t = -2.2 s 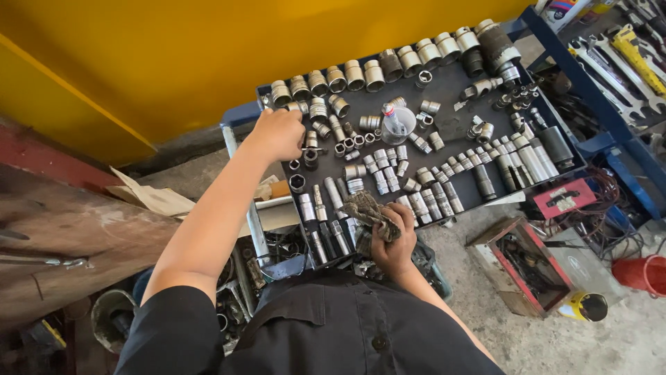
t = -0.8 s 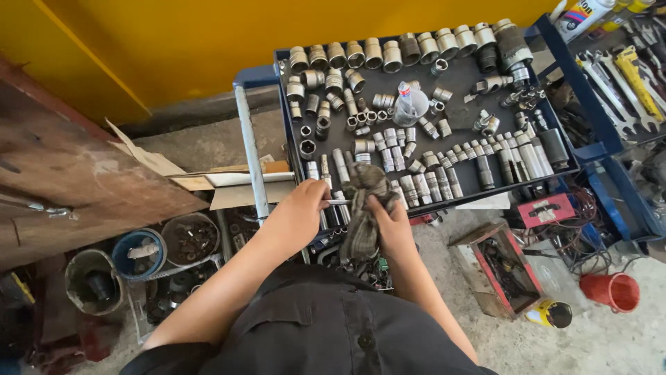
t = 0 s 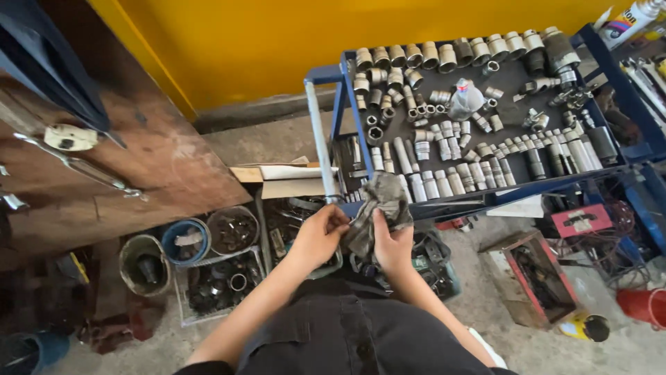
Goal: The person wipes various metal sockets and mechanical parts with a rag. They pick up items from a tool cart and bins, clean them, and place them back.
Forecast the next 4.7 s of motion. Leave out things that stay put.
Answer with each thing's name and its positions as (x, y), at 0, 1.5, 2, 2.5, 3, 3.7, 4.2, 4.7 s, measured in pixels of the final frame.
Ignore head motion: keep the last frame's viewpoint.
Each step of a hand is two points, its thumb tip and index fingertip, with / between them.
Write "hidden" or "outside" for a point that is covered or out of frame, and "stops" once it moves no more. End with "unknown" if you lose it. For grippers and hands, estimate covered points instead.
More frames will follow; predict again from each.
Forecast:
dirty gray rag: (377, 214) (371, 215) (369, 213) (361, 227) (360, 231) (399, 223) (421, 215) (401, 225)
small silver wrench: (351, 221) (335, 192) (338, 218) hidden hidden (369, 216) (386, 219) (381, 213)
left hand: (345, 229)/(343, 223) (323, 206)/(317, 200) (341, 225)/(335, 212) (348, 233)/(342, 215) (336, 226)/(334, 219) (357, 207)/(352, 204) (366, 213)/(360, 208) (365, 202)/(363, 197)
right hand: (377, 211)/(378, 201) (384, 207)/(372, 200) (368, 222)/(368, 211) (350, 244)/(353, 226) (353, 251)/(358, 228) (395, 234)/(399, 215) (415, 223)/(418, 215) (407, 218)/(403, 210)

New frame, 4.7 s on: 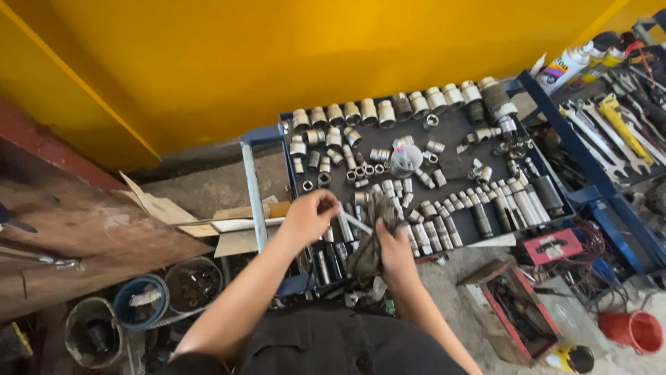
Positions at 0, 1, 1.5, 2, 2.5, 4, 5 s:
dirty gray rag: (375, 231) (390, 231) (411, 230) (411, 231) (415, 230) (396, 245) (395, 240)
small silver wrench: (354, 221) (356, 223) (368, 230) (367, 219) (366, 220) (347, 160) (413, 135)
left hand: (338, 211)/(336, 206) (340, 210)/(337, 206) (347, 228)/(343, 222) (346, 212)/(342, 206) (346, 216)/(343, 208) (337, 156)/(334, 151) (407, 118)/(405, 113)
right hand: (380, 224)/(376, 217) (381, 241)/(396, 219) (400, 232)/(407, 224) (402, 238)/(418, 222) (403, 238)/(411, 226) (385, 253)/(393, 238) (378, 250)/(388, 232)

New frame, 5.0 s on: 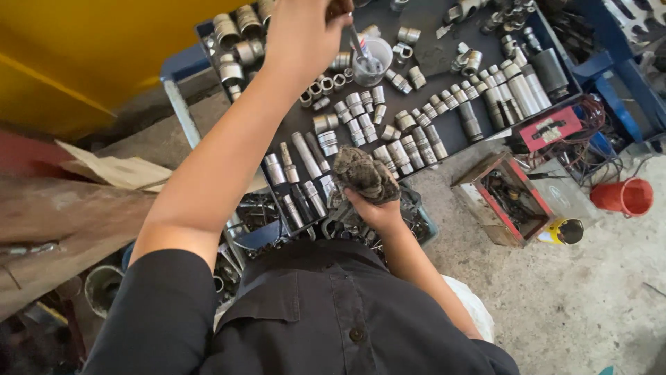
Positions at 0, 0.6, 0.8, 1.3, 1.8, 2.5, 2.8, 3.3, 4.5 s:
small silver wrench: (357, 44) (370, 64) stops
left hand: (349, 18)/(344, 11) (366, 27)/(365, 20) (348, 47)/(352, 33) (315, 33)/(317, 26) (235, 144)/(232, 136) (272, 189)/(260, 169) (270, 188)/(261, 167) (282, 196)/(275, 174) (273, 186)/(281, 172)

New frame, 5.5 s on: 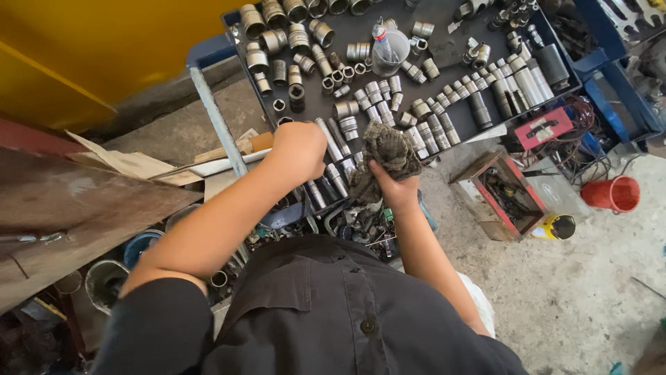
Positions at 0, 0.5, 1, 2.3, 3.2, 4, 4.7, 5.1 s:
dirty gray rag: (387, 154) (389, 151) (347, 153) (357, 179) (369, 190) (369, 189) (373, 187) (368, 188)
long slim metal socket: hidden (326, 152) hidden (344, 161) (364, 165) (365, 168) (373, 169) (356, 169)
left hand: (312, 167)/(308, 156) (327, 163)/(306, 121) (326, 146)/(330, 186) (338, 172)/(341, 156) (347, 177)/(349, 160) (347, 176)/(352, 160) (347, 184)/(358, 165) (350, 198)/(344, 158)
right hand: (373, 164)/(380, 148) (375, 160)/(380, 145) (351, 185)/(371, 132) (341, 191)/(352, 156) (358, 184)/(373, 172) (364, 185)/(378, 176) (367, 185)/(380, 178) (358, 184)/(375, 180)

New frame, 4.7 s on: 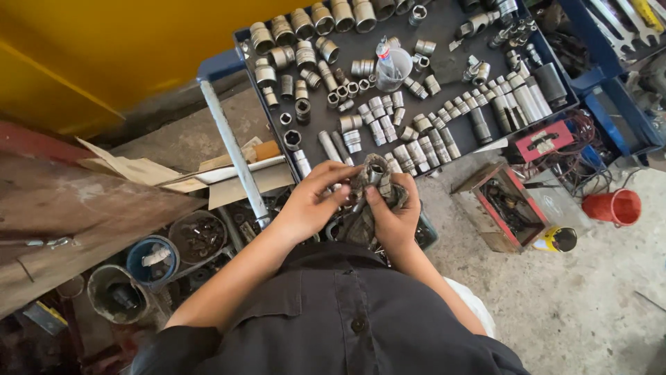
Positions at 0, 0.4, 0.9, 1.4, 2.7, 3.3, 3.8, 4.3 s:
dirty gray rag: (375, 193) (369, 193) (371, 192) (380, 180) (357, 193) (359, 187) (374, 178) (383, 169)
long slim metal socket: (375, 174) (358, 175) (349, 177) (334, 183) (329, 189) (339, 188) (339, 187) (297, 158)
left hand: (349, 190)/(360, 170) (352, 203)/(346, 164) (337, 198)/(341, 154) (336, 202)/(333, 160) (335, 205)/(337, 180) (335, 195)/(330, 177) (338, 195)/(331, 180) (296, 162)/(287, 150)
right hand: (368, 191)/(381, 184) (360, 190)/(376, 185) (373, 183)/(377, 167) (414, 172)/(397, 156) (350, 208)/(353, 180) (358, 174)/(355, 168) (364, 184)/(369, 168) (386, 175)/(397, 159)

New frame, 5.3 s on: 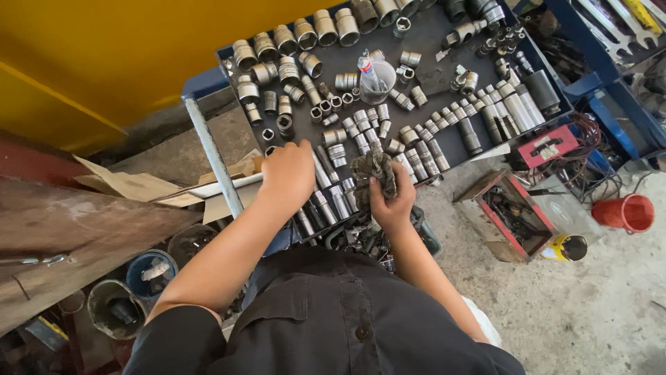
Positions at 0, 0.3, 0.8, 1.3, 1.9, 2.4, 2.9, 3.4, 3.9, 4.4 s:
short brass-tinted socket: (334, 136) (334, 136) hidden hidden (340, 141) (355, 157) (371, 173) (357, 164) (362, 168) (357, 161)
left hand: (303, 164)/(301, 154) (301, 171)/(300, 163) (322, 141)/(326, 133) (338, 132)/(342, 130) (327, 159)/(329, 125) (346, 169)/(349, 169) (368, 180)/(364, 167) (352, 173)/(349, 160) (365, 185)/(353, 162) (361, 175)/(350, 156)
right hand: (375, 177)/(386, 164) (374, 176)/(383, 164) (372, 179)/(382, 167) (369, 181)/(382, 168) (370, 184)/(378, 171) (353, 187)/(370, 149) (371, 179)/(386, 164) (365, 185)/(377, 175) (369, 190)/(377, 184) (372, 187)/(375, 173)

